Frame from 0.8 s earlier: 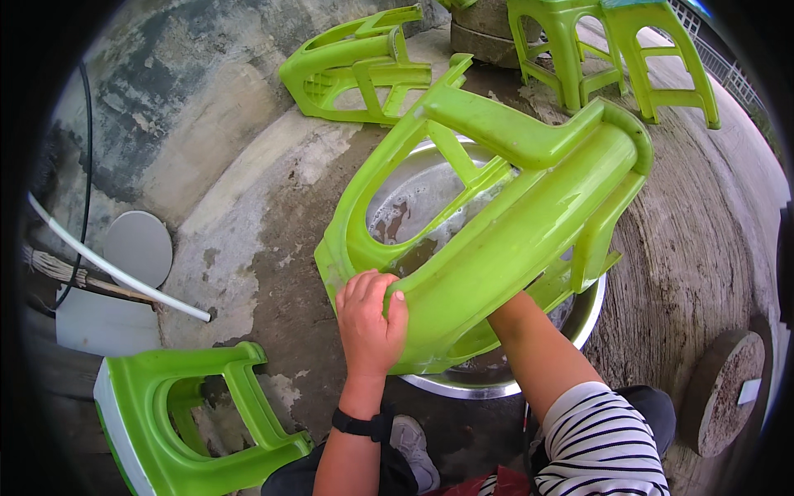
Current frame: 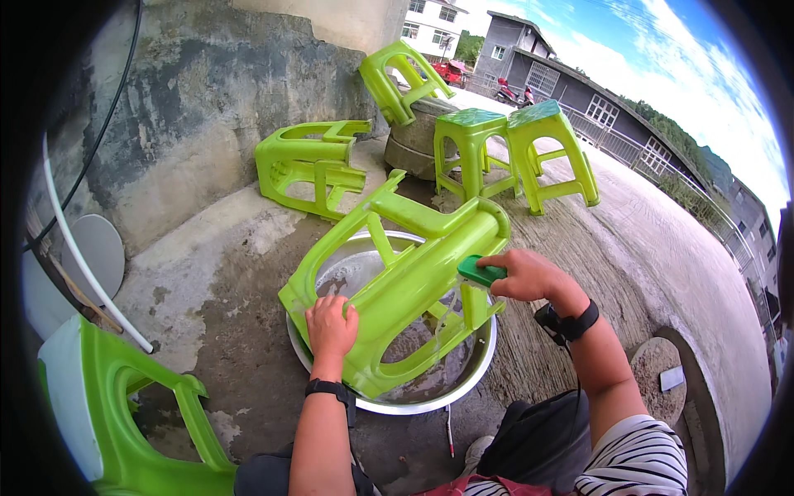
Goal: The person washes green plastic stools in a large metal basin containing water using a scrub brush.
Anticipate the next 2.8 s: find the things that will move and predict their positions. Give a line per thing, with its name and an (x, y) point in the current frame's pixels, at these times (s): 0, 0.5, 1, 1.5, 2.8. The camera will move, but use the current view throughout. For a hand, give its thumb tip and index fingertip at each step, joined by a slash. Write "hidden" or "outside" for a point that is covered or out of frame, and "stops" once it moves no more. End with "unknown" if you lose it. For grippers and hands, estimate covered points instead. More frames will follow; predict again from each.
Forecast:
green scrub brush: (480, 272) (448, 242) (484, 208) (484, 205) (445, 298)
left hand: (349, 309)/(344, 303) (350, 310)/(346, 304) (352, 308)/(349, 302) (358, 306)/(354, 301) (325, 322)/(317, 307)
right hand: (491, 288)/(480, 265) (454, 260)/(455, 226) (480, 235)/(480, 212) (474, 229)/(477, 213) (430, 306)/(463, 281)

